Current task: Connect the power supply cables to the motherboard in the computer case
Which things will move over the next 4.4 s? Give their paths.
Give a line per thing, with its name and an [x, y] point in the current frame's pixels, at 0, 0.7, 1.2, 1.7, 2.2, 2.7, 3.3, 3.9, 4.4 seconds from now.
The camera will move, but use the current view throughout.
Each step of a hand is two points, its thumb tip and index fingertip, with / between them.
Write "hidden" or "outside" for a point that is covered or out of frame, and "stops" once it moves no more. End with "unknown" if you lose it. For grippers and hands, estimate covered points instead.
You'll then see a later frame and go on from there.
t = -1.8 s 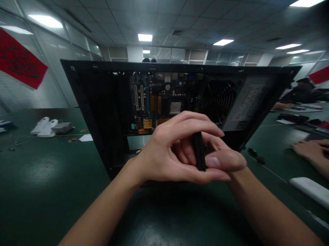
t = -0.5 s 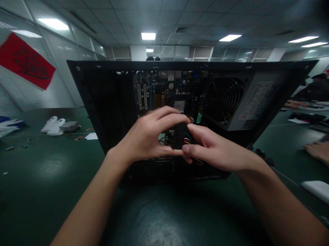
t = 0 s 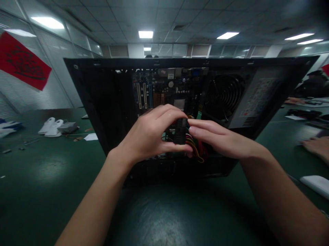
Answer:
black power connector with multicolored wires: [185, 135] [182, 136] [174, 143] [175, 142] [174, 141] [175, 141] [175, 141] [173, 140] [174, 138]
left hand: [189, 150]/[187, 121] [168, 130]/[166, 128] [168, 140]/[168, 144] [169, 141]/[169, 145] [166, 137]/[166, 140] [166, 137]/[165, 139] [166, 136]/[165, 139] [167, 136]/[166, 140] [169, 136]/[167, 142]
right hand: [184, 131]/[181, 137] [181, 125]/[176, 124] [179, 135]/[176, 133] [178, 135]/[175, 132] [179, 133]/[176, 132] [179, 133]/[177, 130] [176, 131]/[176, 130] [177, 129]/[174, 128] [184, 130]/[180, 129]

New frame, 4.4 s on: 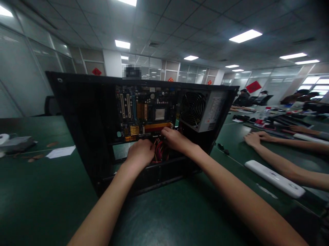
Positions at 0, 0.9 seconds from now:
left hand: [153, 145]/[152, 151] [157, 137]/[152, 142]

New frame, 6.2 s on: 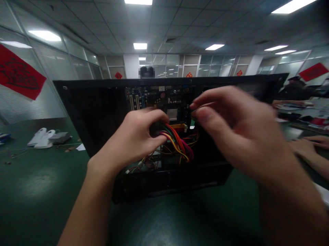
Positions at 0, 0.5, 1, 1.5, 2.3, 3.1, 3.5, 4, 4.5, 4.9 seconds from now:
black power connector with multicolored wires: [170, 137] [177, 129] [192, 119] [202, 122] [175, 137] [167, 151] stops
left hand: [164, 135]/[168, 127] [163, 134]/[157, 119] [165, 137]/[168, 134] [170, 143]/[188, 133] [152, 134]/[147, 139] [153, 135]/[148, 142] [150, 132]/[146, 140] [154, 131]/[150, 138] [150, 132]/[146, 138] [151, 135]/[147, 141]
right hand: [203, 112]/[196, 109] [164, 137]/[164, 129] [175, 128]/[175, 119] [183, 137]/[188, 131] [166, 138]/[165, 133] [167, 158]/[164, 154] stops

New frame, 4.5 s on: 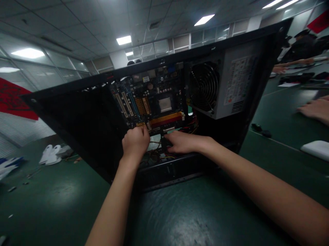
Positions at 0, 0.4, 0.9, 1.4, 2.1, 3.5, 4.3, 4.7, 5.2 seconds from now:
black power connector with multicolored wires: [166, 143] [166, 144] [171, 135] [169, 131] [169, 138] [171, 140] [171, 142] [171, 142] [169, 138]
left hand: [145, 128]/[144, 135] [147, 130]/[146, 138] [151, 132]/[151, 139] [164, 138]/[167, 136] [167, 144]/[169, 151] [165, 138]/[164, 142] [163, 139]/[163, 142] stops
right hand: [168, 150]/[165, 147] [168, 150]/[164, 146] [165, 142]/[162, 137] [160, 133]/[161, 128] [163, 141]/[169, 142] [170, 133]/[175, 140] [170, 135]/[169, 139] [170, 134]/[168, 139] [172, 131]/[173, 140]

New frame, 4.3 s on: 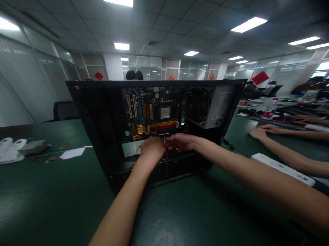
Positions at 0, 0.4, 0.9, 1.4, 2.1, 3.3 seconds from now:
right hand: [166, 139]/[164, 143] [165, 138]/[164, 143] [168, 136]/[168, 144] [174, 130]/[174, 137] [177, 127]/[175, 133] [179, 124]/[176, 130]

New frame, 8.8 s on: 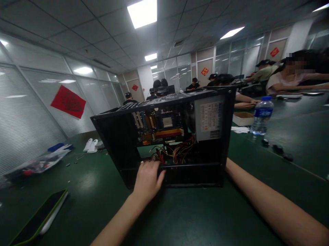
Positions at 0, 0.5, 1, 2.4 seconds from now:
black computer case: [167, 140] [170, 139] [173, 137] [173, 137]
black power connector with multicolored wires: [158, 156] [168, 153] [163, 135] [177, 139]
left hand: [163, 171]/[161, 166] [167, 158]/[172, 153] [164, 137]/[165, 132] [171, 144]/[172, 131]

